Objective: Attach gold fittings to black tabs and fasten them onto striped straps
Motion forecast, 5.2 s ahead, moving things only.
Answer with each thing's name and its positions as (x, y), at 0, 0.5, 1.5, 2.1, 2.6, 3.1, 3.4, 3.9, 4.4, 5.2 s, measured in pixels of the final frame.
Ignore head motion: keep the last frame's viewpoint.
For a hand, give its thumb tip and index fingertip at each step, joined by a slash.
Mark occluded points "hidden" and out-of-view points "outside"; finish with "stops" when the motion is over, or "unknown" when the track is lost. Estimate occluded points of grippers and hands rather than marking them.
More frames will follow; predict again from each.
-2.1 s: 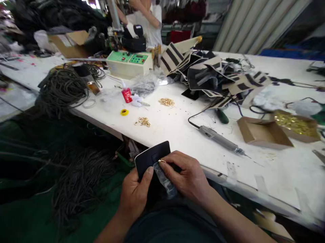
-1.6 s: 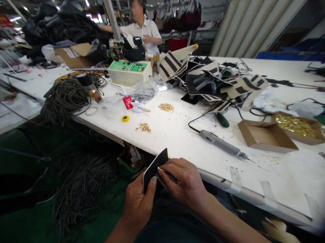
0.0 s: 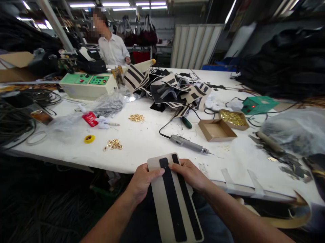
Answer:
beige and black striped panel with handle: (174, 199) (170, 197) (163, 202) (165, 193) (165, 190) (165, 193) (162, 200) (161, 205) stops
left hand: (165, 170)/(164, 166) (165, 165)/(163, 163) (164, 168)/(163, 155) (165, 174)/(165, 167) (166, 174)/(164, 167) stops
right hand: (169, 164)/(170, 174) (167, 162)/(168, 164) (172, 169)/(170, 167) (170, 170)/(169, 166) (234, 160)/(231, 160) (223, 156)/(222, 155) (223, 153)/(222, 156) (220, 150)/(221, 153) (165, 166)/(165, 169) (164, 166)/(165, 167)

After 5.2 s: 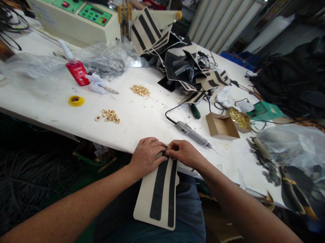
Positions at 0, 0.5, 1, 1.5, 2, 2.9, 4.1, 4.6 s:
beige and black striped panel with handle: (158, 190) (158, 189) (159, 188) (159, 191) (158, 191) (159, 191) (171, 192) (157, 196)
gray electric screwdriver: (193, 134) (193, 134) (194, 123) (207, 128) (201, 132) hidden (192, 139) (194, 140)
left hand: (165, 157)/(167, 150) (166, 157)/(166, 151) (166, 157)/(166, 151) (166, 157)/(166, 150) (165, 157)/(166, 150) (166, 158)/(167, 152) (169, 165)/(166, 161) (131, 180)/(125, 169)
right hand: (167, 153)/(169, 154) (175, 147)/(174, 149) (197, 132)/(194, 129) (182, 132)/(184, 140) (173, 137)/(176, 143) unknown

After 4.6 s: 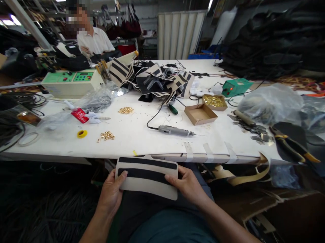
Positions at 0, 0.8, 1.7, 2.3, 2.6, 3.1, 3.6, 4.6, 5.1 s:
beige and black striped panel with handle: (147, 177) (123, 177) (109, 175) (123, 190) (131, 192) (137, 191) (141, 187) (143, 194) (146, 187)
gold ring fitting: hidden hidden (107, 133) (124, 173) (130, 178) (138, 179) (141, 178) (146, 183) (148, 180)
left hand: (126, 170)/(123, 167) (122, 179)/(123, 177) (109, 177)/(108, 175) (115, 188)/(122, 181) (123, 189)/(130, 182) (132, 187)/(138, 180) (133, 186)/(140, 179) (141, 190)/(145, 182) (142, 185)/(147, 179)
right hand: (168, 175)/(165, 169) (115, 140)/(116, 140) (109, 134)/(110, 135) (126, 171)/(126, 174) (133, 176)/(132, 179) (142, 179)/(137, 181) (148, 180)/(137, 179) (152, 187)/(141, 182) (155, 183)/(143, 179)

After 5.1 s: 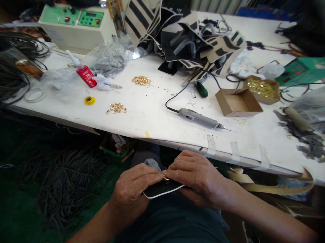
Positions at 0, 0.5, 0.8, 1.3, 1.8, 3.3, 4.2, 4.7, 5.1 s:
beige and black striped panel with handle: (162, 187) (161, 165) (160, 154) (157, 159) (164, 155) (163, 156) (157, 161) stops
small gold screw: hidden (155, 180) (155, 168) (154, 171) hidden (158, 173) (154, 172) stops
small gold screw: hidden hidden hidden hidden hidden (251, 126) (165, 131) stops
left hand: (157, 180)/(166, 178) (166, 154)/(166, 153) (165, 137)/(161, 126) (164, 135)/(165, 130) (166, 136)/(167, 131) (167, 137)/(167, 133) (166, 136)/(166, 130) stops
right hand: (174, 183)/(160, 176) (172, 151)/(176, 156) (170, 133)/(175, 138) (169, 131)/(172, 136) (170, 131)/(170, 130) (255, 126)/(251, 130) (167, 131)/(167, 135) stops

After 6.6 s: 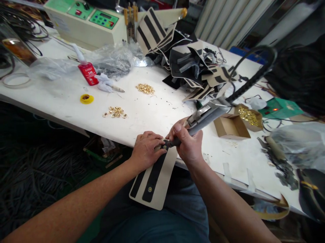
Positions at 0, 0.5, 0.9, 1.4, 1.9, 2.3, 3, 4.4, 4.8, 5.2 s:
beige and black striped panel with handle: (153, 177) (153, 177) (152, 177) (152, 177) (153, 182) (158, 179) (171, 211) (165, 148) (161, 166) (162, 163)
gray electric screwdriver: (202, 118) (198, 125) (193, 128) (187, 124) (179, 121) (199, 130) (201, 133) stops
gold ring fitting: hidden hidden hidden hidden hidden hidden hidden (158, 120) (158, 132) (156, 128)
gold ring fitting: hidden hidden hidden hidden hidden hidden (179, 203) hidden (171, 181) (172, 178)
left hand: (164, 150)/(165, 144) (165, 150)/(165, 144) (165, 149)/(165, 144) (165, 150)/(165, 144) (165, 150)/(165, 146) (165, 152)/(163, 146) (135, 199)/(173, 187) (174, 173)/(174, 164) (160, 167)/(163, 162) (162, 166)/(165, 159)
right hand: (175, 123)/(178, 133) (170, 129)/(173, 137) (165, 133)/(170, 137) (163, 130)/(169, 136) (174, 123)/(170, 128) (199, 133)/(202, 128) (208, 231)/(196, 230) (176, 177)/(180, 179) (173, 187)/(173, 181) (173, 182)/(175, 184)

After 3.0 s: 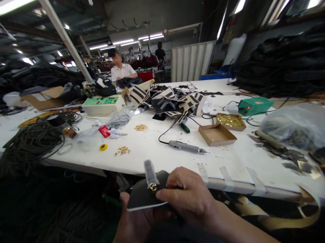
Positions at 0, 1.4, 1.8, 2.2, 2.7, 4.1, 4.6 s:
beige and black striped panel with handle: (148, 192) (149, 162) (149, 175) (149, 172) (153, 173) (154, 188) (155, 186)
gold ring fitting: hidden (141, 146) (143, 153) (141, 150) (147, 150) hidden hidden
gold ring fitting: (153, 188) hidden (157, 183) (156, 181) (158, 184) (155, 172) (155, 170)
left hand: (129, 189)/(157, 186) (151, 173)/(160, 172) (146, 174)/(154, 174) (146, 172)/(153, 171) (150, 173)/(158, 175) (150, 178)/(157, 177) (152, 177)/(158, 174)
right hand: (164, 193)/(157, 193) (159, 179)/(164, 181) (157, 186)/(159, 184) (158, 183)/(159, 184) (163, 191)/(157, 186) (157, 175)/(155, 170) (157, 171)/(158, 173)

